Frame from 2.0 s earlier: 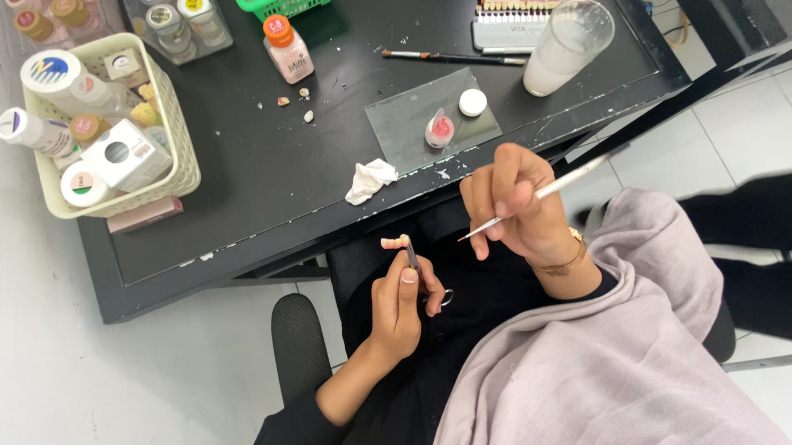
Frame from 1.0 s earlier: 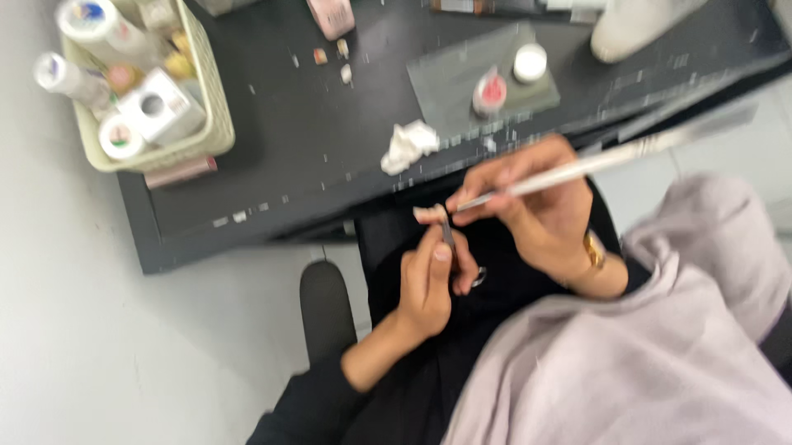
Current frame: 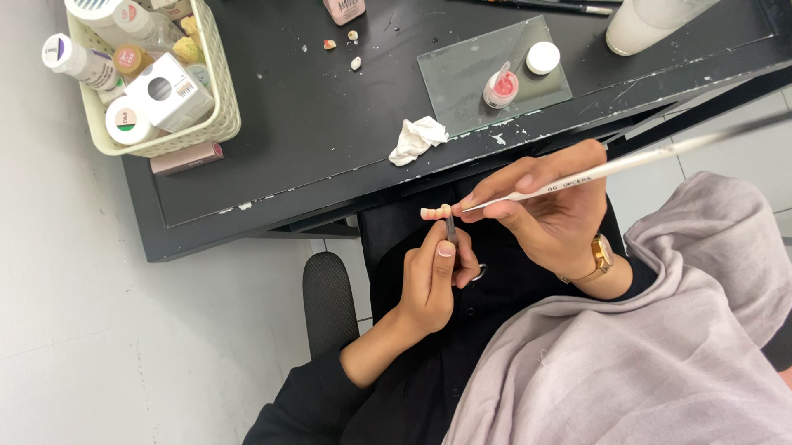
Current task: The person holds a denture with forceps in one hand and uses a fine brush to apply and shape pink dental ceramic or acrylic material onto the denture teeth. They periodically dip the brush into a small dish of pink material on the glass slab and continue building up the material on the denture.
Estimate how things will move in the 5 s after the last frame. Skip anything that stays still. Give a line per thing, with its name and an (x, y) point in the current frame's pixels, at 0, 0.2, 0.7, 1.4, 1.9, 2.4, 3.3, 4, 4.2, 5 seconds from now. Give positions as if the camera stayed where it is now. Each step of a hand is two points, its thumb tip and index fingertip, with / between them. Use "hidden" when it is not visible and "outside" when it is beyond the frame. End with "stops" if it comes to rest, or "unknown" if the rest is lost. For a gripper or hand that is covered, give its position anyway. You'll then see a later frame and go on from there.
white fine-tipped brush: (616, 166) (620, 177) (623, 192) (623, 200) (622, 196) (627, 205) (626, 223) stops
left hand: (444, 242)/(465, 257) (447, 243)/(469, 258) (449, 243)/(468, 256) (448, 244)/(469, 255) (448, 245)/(471, 255) (452, 245)/(475, 242) (451, 244)/(471, 255) stops
right hand: (498, 199)/(533, 173) (501, 204)/(539, 177) (498, 205)/(530, 184) (491, 220)/(513, 203) (497, 212)/(518, 203) (501, 220)/(518, 207) (494, 228)/(510, 212) (498, 224)/(516, 209) (495, 225)/(513, 210) (490, 223)/(516, 209)

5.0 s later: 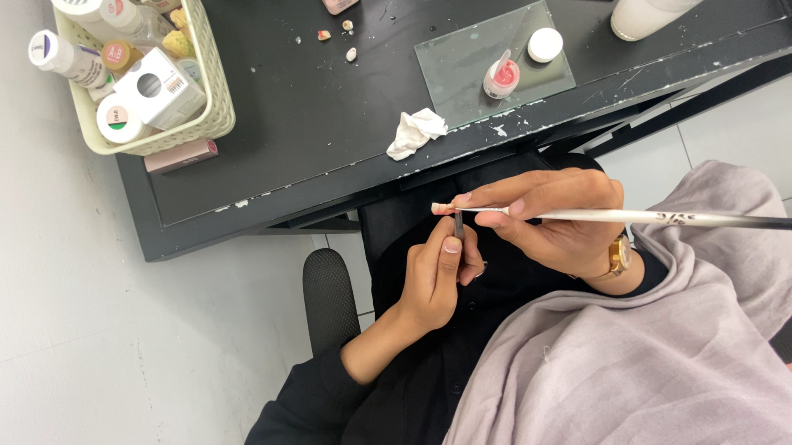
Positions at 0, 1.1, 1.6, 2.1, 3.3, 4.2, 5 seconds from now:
white fine-tipped brush: (626, 216) (632, 227) (624, 239) (634, 232) (634, 230) (632, 231) (627, 238)

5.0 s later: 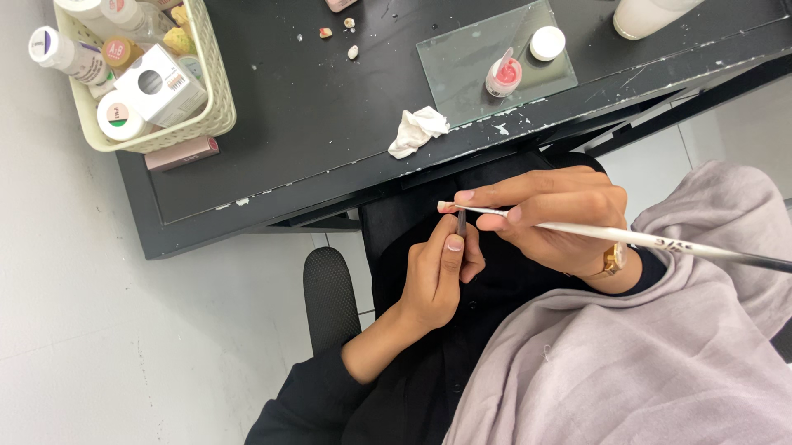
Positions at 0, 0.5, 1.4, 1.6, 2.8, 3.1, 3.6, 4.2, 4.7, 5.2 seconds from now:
white fine-tipped brush: (629, 237) (627, 241) (631, 244) (639, 239) (655, 153) (661, 163) (650, 170) (535, 163) (496, 178) (488, 191)
small denture piece: (449, 206) (451, 208) (455, 209) (455, 209) (459, 210) stops
right hand: (487, 212)/(517, 208) (484, 224)/(516, 205) (491, 220)/(521, 207) (492, 217)/(521, 208) (535, 156)/(560, 133) (549, 157)/(542, 135) (560, 135)/(534, 131) (462, 131)/(455, 130) (444, 147)/(457, 144) (428, 160)/(439, 139)

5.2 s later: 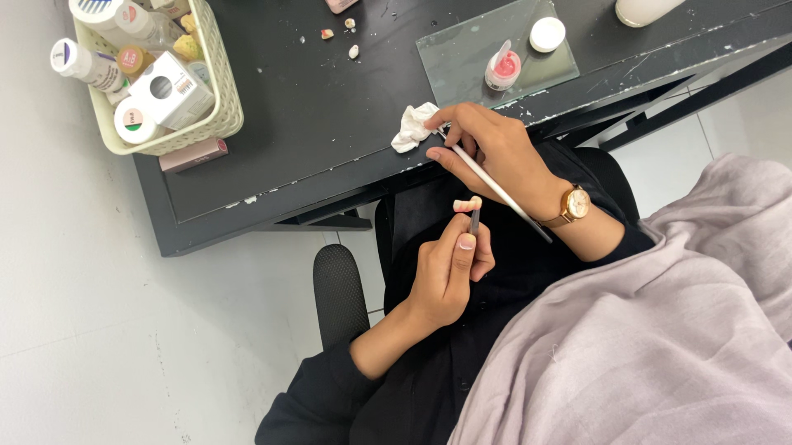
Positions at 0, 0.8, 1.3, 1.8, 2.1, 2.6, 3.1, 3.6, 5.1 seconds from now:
white fine-tipped brush: (493, 185) (539, 164) (643, 148) (648, 200) (632, 225) (628, 235) (626, 242) (631, 243) (623, 244)
left hand: (469, 231)/(484, 249) (466, 233)/(479, 251) (462, 231)/(478, 250) (461, 230)/(480, 207) (460, 231)/(482, 210) (462, 231)/(484, 212) (463, 231)/(483, 208) (464, 230)/(483, 206) (460, 229)/(485, 225)
right hand: (432, 156)/(442, 135) (457, 144)/(475, 144) (529, 161)/(571, 140) (518, 202)/(563, 178) (495, 216)/(549, 194) (495, 223)/(542, 203) (494, 225)/(536, 210) (498, 221)/(542, 210) (493, 217)/(538, 211)

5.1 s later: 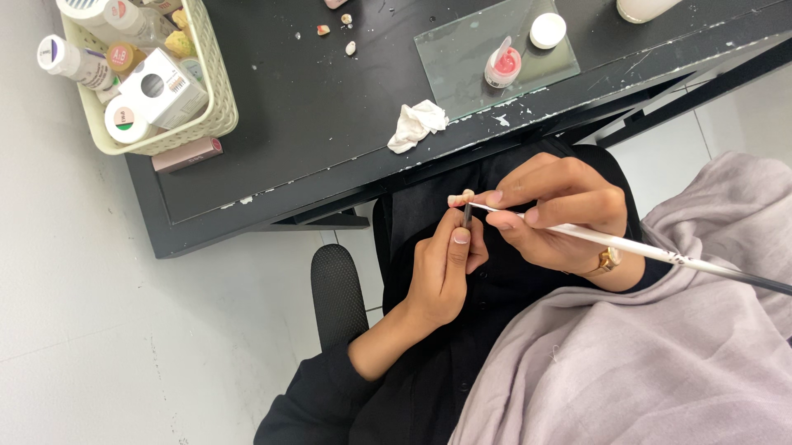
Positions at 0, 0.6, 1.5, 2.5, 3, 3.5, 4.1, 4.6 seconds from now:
left hand: (459, 229)/(485, 224) (462, 229)/(483, 226) (460, 227)/(482, 235) (458, 228)/(483, 231) (461, 227)/(480, 240) (463, 227)/(479, 240) (460, 228)/(478, 243) (459, 228)/(478, 246)

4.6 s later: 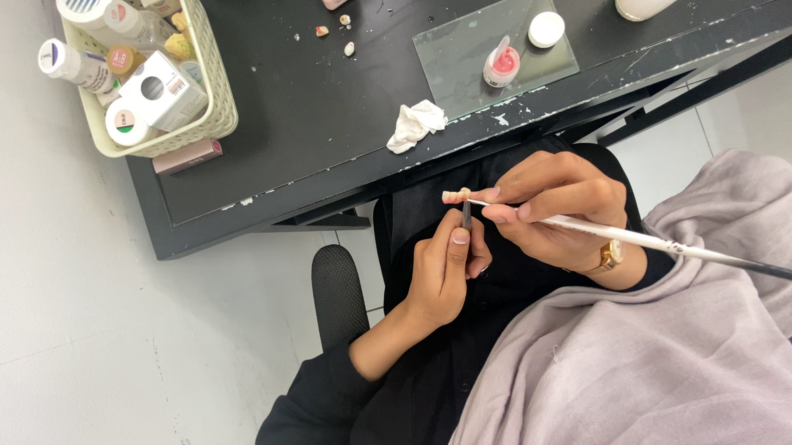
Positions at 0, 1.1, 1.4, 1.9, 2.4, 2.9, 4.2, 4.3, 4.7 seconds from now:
white fine-tipped brush: (625, 236) (624, 234) (624, 235) (624, 231) (624, 233) (625, 211) stops
right hand: (487, 210)/(527, 205) (486, 210)/(525, 204) (487, 211)/(526, 205) (487, 211)/(526, 203) (483, 207)/(524, 201) (508, 201)/(540, 183) (488, 207)/(512, 196) stops

